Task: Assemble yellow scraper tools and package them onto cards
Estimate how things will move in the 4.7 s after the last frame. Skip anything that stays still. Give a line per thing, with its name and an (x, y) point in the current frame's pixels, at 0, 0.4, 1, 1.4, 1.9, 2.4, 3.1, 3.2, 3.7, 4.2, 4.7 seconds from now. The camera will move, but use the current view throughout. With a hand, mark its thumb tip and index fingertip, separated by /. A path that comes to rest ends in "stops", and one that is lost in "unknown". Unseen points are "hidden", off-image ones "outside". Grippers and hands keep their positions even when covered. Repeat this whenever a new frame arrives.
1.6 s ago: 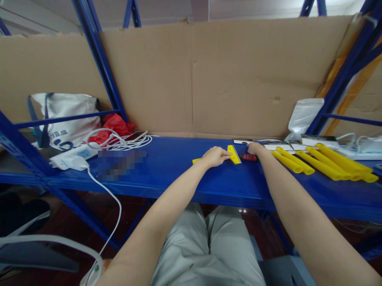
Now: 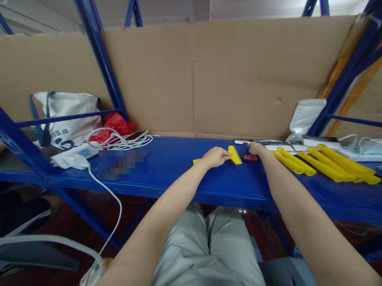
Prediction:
yellow T-shaped scraper: (233, 156) (233, 156) (233, 157) (232, 156) (231, 150) (230, 149) (228, 147) (228, 147) (225, 148) (225, 148) (221, 154)
left hand: (229, 158)/(231, 154) (229, 158)/(232, 154) (229, 158)/(233, 156) (229, 157)/(232, 155) (227, 153)/(230, 150) (225, 151)/(229, 147) (224, 151)/(226, 147) (224, 151)/(225, 146) (217, 152)/(222, 144) (218, 152)/(224, 143) (218, 156)/(224, 151)

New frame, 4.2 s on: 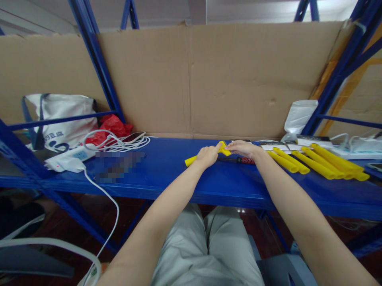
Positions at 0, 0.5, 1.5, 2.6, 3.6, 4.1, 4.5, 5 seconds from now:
yellow T-shaped scraper: (222, 149) (218, 155) (218, 155) (208, 160) stops
left hand: (216, 153)/(221, 144) (216, 157)/(221, 152) (215, 157)/(221, 152) (219, 152)/(219, 149) stops
right hand: (223, 149)/(226, 150) (253, 151)/(247, 146) (248, 149)/(247, 149) (225, 144)/(229, 148) (223, 146)/(225, 151) (222, 142)/(220, 142) (221, 143)/(221, 144) (221, 142)/(222, 145)

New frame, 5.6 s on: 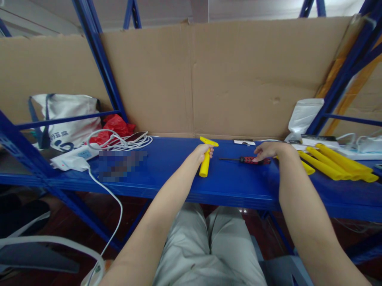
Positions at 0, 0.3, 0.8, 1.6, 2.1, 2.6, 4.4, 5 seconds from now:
red and black screwdriver: (252, 160) (250, 159) (244, 143) (245, 132) (244, 134) (243, 134) (240, 133) (240, 133)
right hand: (253, 162)/(255, 158) (250, 164)/(255, 162) (241, 143)/(245, 143) (249, 122)/(252, 129) (247, 124)/(248, 129) (247, 124)/(247, 129) (250, 121)/(252, 128) (249, 121)/(251, 127)

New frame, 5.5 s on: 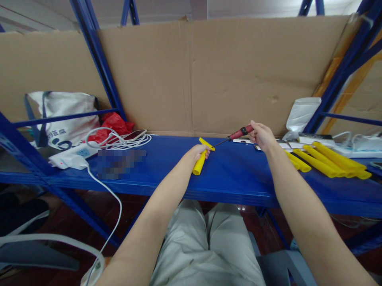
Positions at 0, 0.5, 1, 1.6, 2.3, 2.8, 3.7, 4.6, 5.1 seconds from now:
red and black screwdriver: (240, 133) (240, 132) (238, 130) (241, 133) (240, 134) (242, 134) (223, 151) (223, 154) (223, 154)
right hand: (248, 120)/(251, 126) (248, 120)/(253, 127) (248, 121)/(249, 126) (249, 118)/(250, 127) (246, 123)/(252, 131) (250, 126)/(251, 131) (229, 145)/(235, 152) (251, 147)/(247, 143) (247, 146)/(244, 143)

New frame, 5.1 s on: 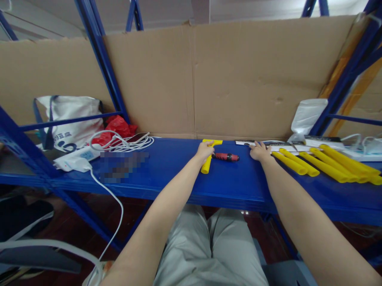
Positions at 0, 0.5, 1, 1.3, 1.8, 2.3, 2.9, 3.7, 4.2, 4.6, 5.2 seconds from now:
yellow T-shaped scraper: (209, 157) (210, 157) (211, 158) (213, 158) (217, 155) (217, 155) (218, 152) (218, 153) (215, 157) stops
left hand: (213, 151)/(214, 141) (214, 151)/(216, 141) (216, 151)/(218, 142) (219, 153)/(223, 143) (221, 155)/(226, 146) (221, 155)/(227, 146) (219, 153)/(227, 145) (218, 156)/(225, 144) (220, 155)/(220, 142) stops
right hand: (251, 149)/(248, 145) (247, 150)/(246, 151) (238, 148)/(238, 149) (232, 144)/(232, 146) (229, 147)/(229, 148) (230, 146)/(230, 147) (231, 144)/(229, 147) (234, 143)/(230, 144) (255, 150)/(250, 145) (254, 148)/(252, 144) (251, 148)/(249, 145)

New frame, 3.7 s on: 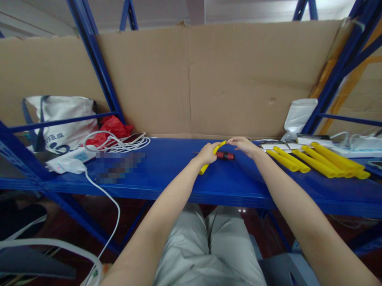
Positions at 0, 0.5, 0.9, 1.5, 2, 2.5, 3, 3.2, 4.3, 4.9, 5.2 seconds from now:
yellow T-shaped scraper: (214, 152) (211, 156) (211, 157) (212, 157) (213, 158) (212, 158) (213, 158) (213, 158) (214, 158) (211, 152) (206, 153)
left hand: (214, 155)/(221, 143) (216, 154)/(216, 141) (217, 155)/(216, 142) (218, 154)/(217, 141) (218, 155)/(218, 142) (218, 155)/(218, 142) (219, 155)/(218, 142) (219, 154)/(217, 142) (223, 155)/(223, 142) (216, 147)/(213, 137) (210, 147)/(209, 139)
right hand: (230, 142)/(225, 143) (250, 149)/(246, 144) (249, 147)/(247, 143) (246, 147)/(245, 144) (245, 147)/(244, 146) (248, 149)/(244, 148) (247, 149)/(245, 150) (245, 148)/(242, 149) (224, 142)/(227, 139) (224, 144)/(228, 145) (225, 157)/(231, 158)

